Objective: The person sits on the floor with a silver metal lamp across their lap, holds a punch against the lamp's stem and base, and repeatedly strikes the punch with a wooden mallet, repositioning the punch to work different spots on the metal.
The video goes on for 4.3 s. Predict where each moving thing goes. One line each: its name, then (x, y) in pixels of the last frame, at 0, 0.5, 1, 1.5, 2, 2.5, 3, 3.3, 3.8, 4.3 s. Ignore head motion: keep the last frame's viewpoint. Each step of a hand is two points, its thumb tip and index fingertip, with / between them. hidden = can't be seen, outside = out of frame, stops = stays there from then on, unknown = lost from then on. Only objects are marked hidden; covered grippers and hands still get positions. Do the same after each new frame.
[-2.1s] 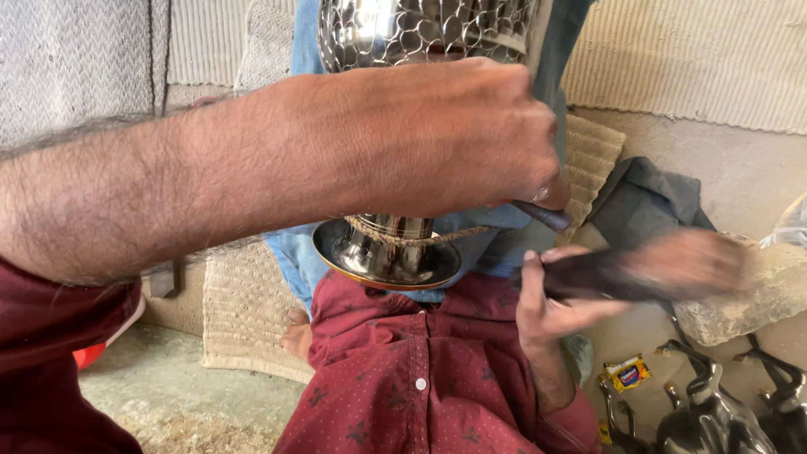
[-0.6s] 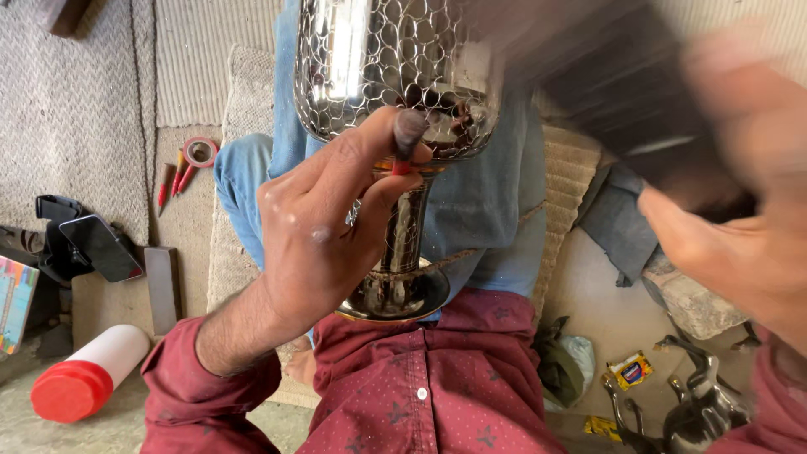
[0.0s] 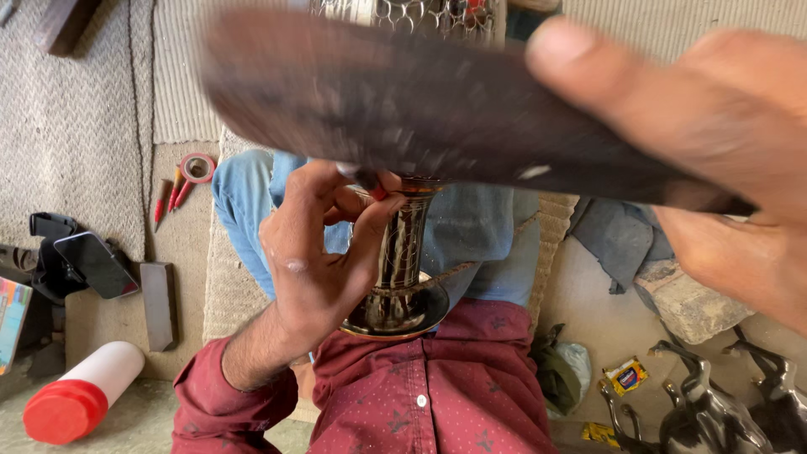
metal punch with red grip: (371, 184) (374, 187) (437, 201) (503, 179) (515, 188) (526, 209) (516, 261) (514, 263) (510, 212) (431, 187)
dark wooden mallet: (460, 116) (489, 137) (702, 131) (625, 220) (575, 211) (632, 242) (573, 269) (637, 309) (627, 231) (563, 146)
left hand: (390, 197)/(357, 172) (391, 201)/(356, 164) (414, 201)/(441, 172) (416, 193)/(508, 141) (419, 198)/(517, 140) (457, 201)/(537, 166) (470, 246)/(533, 238) (465, 242)/(529, 238) (418, 224)/(511, 172) (423, 207)/(435, 149)
right hand: (658, 181)/(558, 70) (674, 174)/(547, 85) (611, 230)/(690, 141) (547, 263)/(633, 226) (561, 266)/(655, 233) (537, 277)/(630, 242) (543, 283)/(602, 278) (548, 281)/(610, 279) (594, 261)/(711, 227) (638, 219)/(670, 106)

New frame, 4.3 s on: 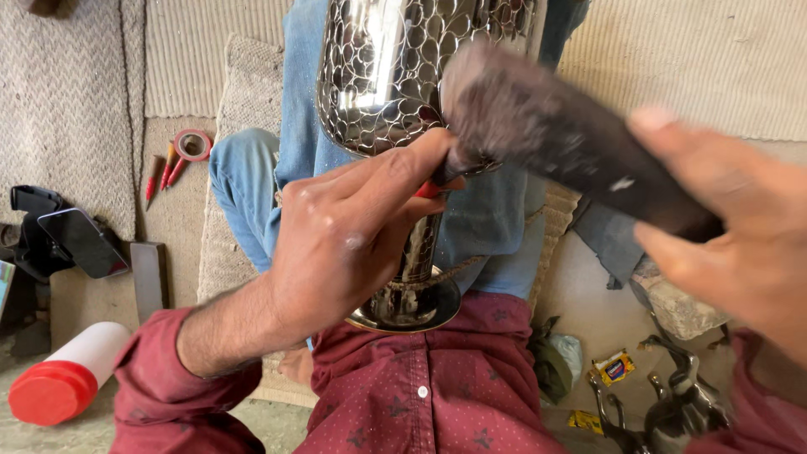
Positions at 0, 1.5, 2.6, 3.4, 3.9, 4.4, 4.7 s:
metal punch with red grip: (441, 177) (527, 205) (521, 220) (462, 181) (485, 191) (516, 215) (527, 243)
dark wooden mallet: (574, 139) (630, 219) (661, 218) (602, 117) (757, 230) (742, 267) (641, 259)
left hand: (431, 196)/(449, 137) (434, 219)/(530, 168) (431, 233)/(530, 185) (441, 212)/(464, 147) (449, 217)/(486, 156) (430, 249)/(539, 186) (430, 255)/(550, 216)
right hand: (642, 216)/(687, 103) (580, 265)/(668, 210) (609, 262)/(692, 218) (643, 202)/(683, 118) (664, 237)/(695, 238) (629, 265)/(668, 246) (601, 282)/(662, 257)

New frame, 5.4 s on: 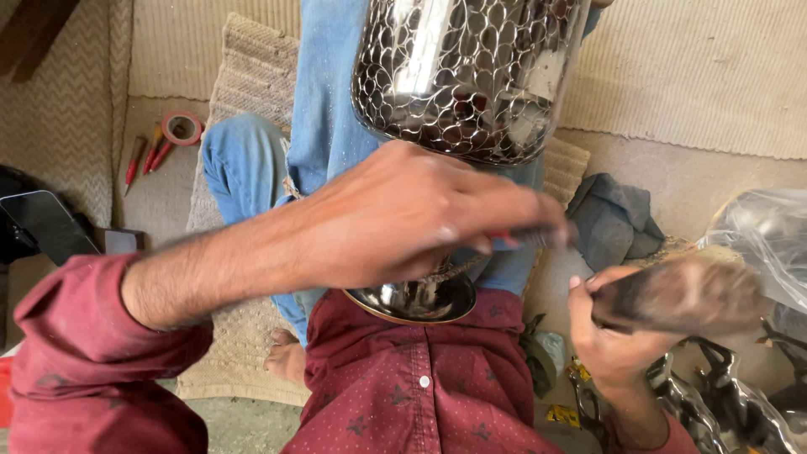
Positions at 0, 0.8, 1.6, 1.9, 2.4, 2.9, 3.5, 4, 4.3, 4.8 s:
metal punch with red grip: (523, 238) (507, 213) (450, 182) (453, 185) (485, 200) (512, 236) (515, 296) (525, 265) (497, 227) (514, 244)
dark wooden mallet: (675, 298) (613, 203) (645, 122) (784, 191) (743, 142) (610, 244) (603, 332) (665, 380) (633, 251) (720, 343)
left hand: (471, 246)/(560, 222) (445, 232)/(518, 189) (447, 215)/(458, 149) (444, 216)/(460, 148) (454, 224)/(501, 165) (452, 250)/(552, 209) (458, 278)/(554, 295) (462, 263)/(539, 245) (472, 253)/(527, 208) (427, 244)/(557, 223)
right hand: (575, 276)/(647, 270) (616, 249)/(648, 219) (660, 201)/(725, 117) (702, 199)/(727, 194) (629, 219)/(705, 147) (599, 272)/(703, 227) (576, 309)/(609, 306) (532, 311)/(572, 312) (507, 285)/(607, 231) (624, 331)/(769, 345)

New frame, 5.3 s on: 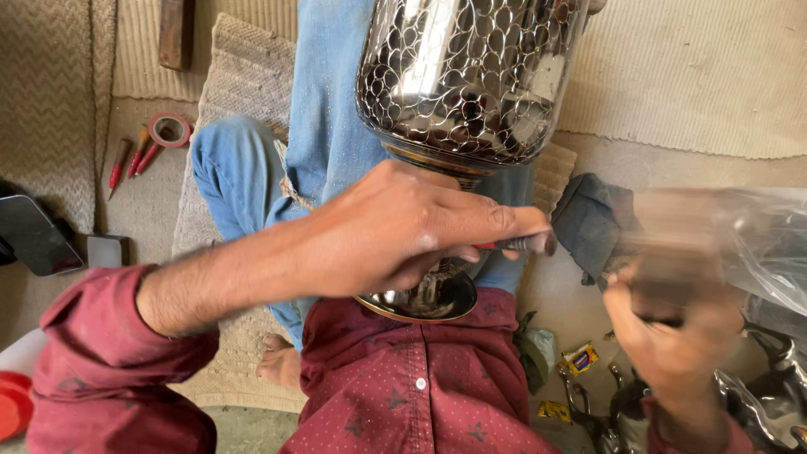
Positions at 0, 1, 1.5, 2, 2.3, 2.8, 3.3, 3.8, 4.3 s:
metal punch with red grip: (511, 243) (421, 202) (422, 201) (469, 208) (492, 218) (522, 264) (521, 302) (498, 238) (445, 215)
dark wooden mallet: (671, 259) (564, 100) (551, 116) (664, 132) (632, 178) (656, 284) (723, 353) (720, 231) (779, 125)
left hand: (439, 258)/(544, 209) (435, 227)/(415, 177) (446, 227)/(416, 175) (455, 234)/(480, 170) (471, 243)/(505, 190) (447, 272)/(558, 245) (469, 289)/(575, 303) (471, 261)/(522, 222) (450, 239)/(449, 182)
right hand: (609, 278)/(696, 251) (617, 180)/(599, 49) (655, 188)/(628, 72) (644, 234)/(672, 181) (611, 249)/(668, 164) (596, 292)/(645, 286) (597, 286)/(642, 289) (639, 270)/(698, 239) (667, 208)/(698, 195)

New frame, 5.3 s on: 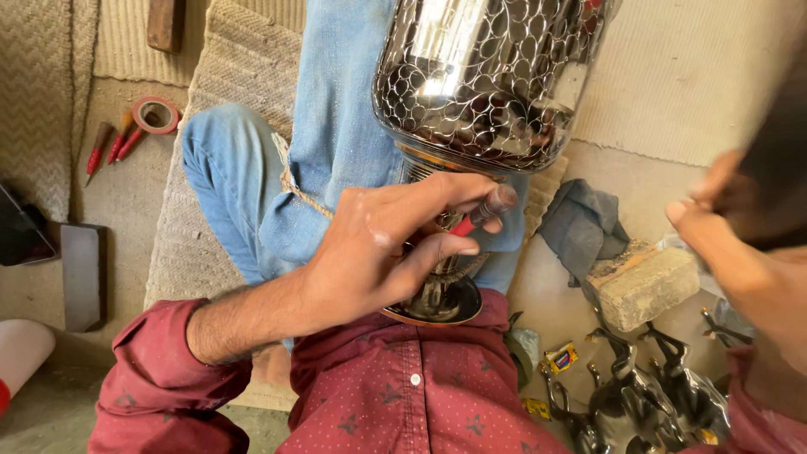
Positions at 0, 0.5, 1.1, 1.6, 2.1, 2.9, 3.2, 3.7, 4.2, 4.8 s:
metal punch with red grip: (477, 216) (510, 245) (529, 281) (519, 317) (524, 302) (502, 255) (468, 230) (412, 215) (477, 233) (518, 265)
dark wooden mallet: (772, 164) (659, 224) (665, 295) (645, 383) (753, 392) (659, 263) (612, 197) (528, 134) (610, 132) (665, 262)
left hand: (460, 243)/(498, 188) (487, 266)/(534, 220) (477, 287)/(570, 271) (470, 303)/(569, 335) (481, 305)/(574, 309) (472, 268)/(523, 224) (460, 253)/(485, 200) (437, 246)/(415, 195) (474, 260)/(481, 212) (464, 278)/(539, 244)
right hand: (671, 209)/(715, 182) (612, 275)/(645, 247) (594, 303)/(654, 289) (576, 324)/(641, 340) (633, 320)/(708, 335) (659, 291)/(704, 252) (672, 260)/(709, 166) (673, 188)/(581, 84) (669, 221)/(701, 122) (612, 293)/(669, 252)

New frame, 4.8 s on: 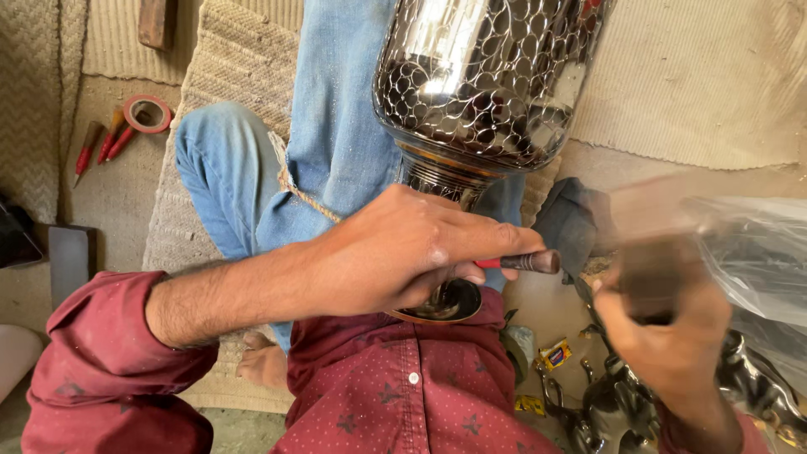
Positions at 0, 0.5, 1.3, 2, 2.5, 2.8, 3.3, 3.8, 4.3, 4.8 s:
metal punch with red grip: (514, 262) (511, 261) (462, 228) (457, 219) (444, 230) (360, 193) (364, 187) (368, 203) (384, 209) (423, 214)
dark wooden mallet: (656, 259) (674, 257) (658, 155) (602, 118) (572, 183) (601, 162) (595, 254) (576, 162) (549, 115) (526, 198)
left hand: (461, 276)/(535, 242) (476, 270)/(537, 234) (459, 256)/(479, 205) (451, 251)/(464, 195) (442, 254)/(461, 220) (383, 210)/(371, 173) (383, 222)/(359, 161) (393, 223)/(355, 171) (400, 231)/(382, 186) (418, 233)/(442, 180)
right hand: (605, 289)/(660, 249) (613, 286)/(676, 252) (673, 250)/(676, 152) (664, 237)/(635, 131) (637, 240)/(628, 121) (600, 240)/(657, 146) (496, 251)/(527, 230) (527, 241)/(569, 200) (579, 227)/(608, 133) (583, 250)/(604, 165)

